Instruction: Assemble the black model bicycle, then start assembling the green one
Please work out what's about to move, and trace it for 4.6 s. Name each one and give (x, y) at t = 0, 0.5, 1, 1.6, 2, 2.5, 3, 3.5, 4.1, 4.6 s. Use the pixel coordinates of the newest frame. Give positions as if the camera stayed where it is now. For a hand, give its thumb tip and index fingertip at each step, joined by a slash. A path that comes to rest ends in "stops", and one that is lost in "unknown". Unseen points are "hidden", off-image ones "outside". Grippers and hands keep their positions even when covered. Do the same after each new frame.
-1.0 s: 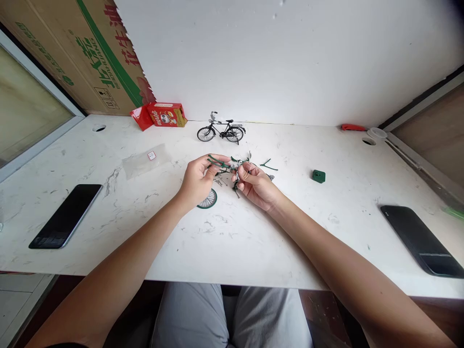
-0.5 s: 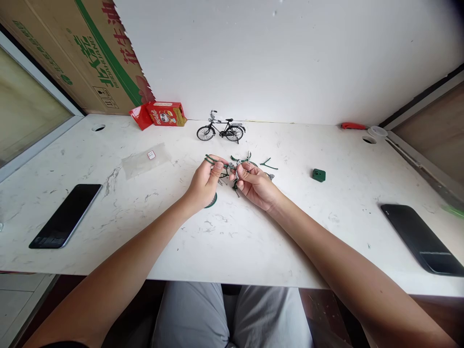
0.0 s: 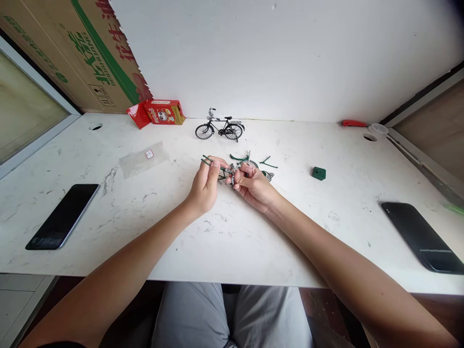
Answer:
green bicycle fork with silver handlebar: (217, 164) (217, 169) (217, 170) (216, 164) (215, 165) (215, 168) (216, 169) (218, 166) (194, 151) (202, 156)
small screwdriver: hidden hidden hidden (250, 161) (252, 161) (254, 158) (251, 160) (253, 159) (267, 146) (257, 156)
left hand: (217, 160)/(227, 170) (215, 162)/(226, 175) (216, 164)/(226, 178) (230, 167)/(226, 163) (228, 166)/(226, 164) (228, 167)/(227, 170) (229, 169)/(229, 170) (228, 169)/(227, 167) (199, 156)/(197, 143) (206, 154)/(206, 170)
right hand: (232, 176)/(249, 175) (232, 178)/(248, 177) (227, 182)/(247, 178) (233, 165)/(251, 171) (234, 167)/(252, 168) (232, 171)/(252, 169) (232, 172)/(250, 169) (235, 169)/(251, 167) (258, 153)/(265, 156) (255, 161)/(256, 164)

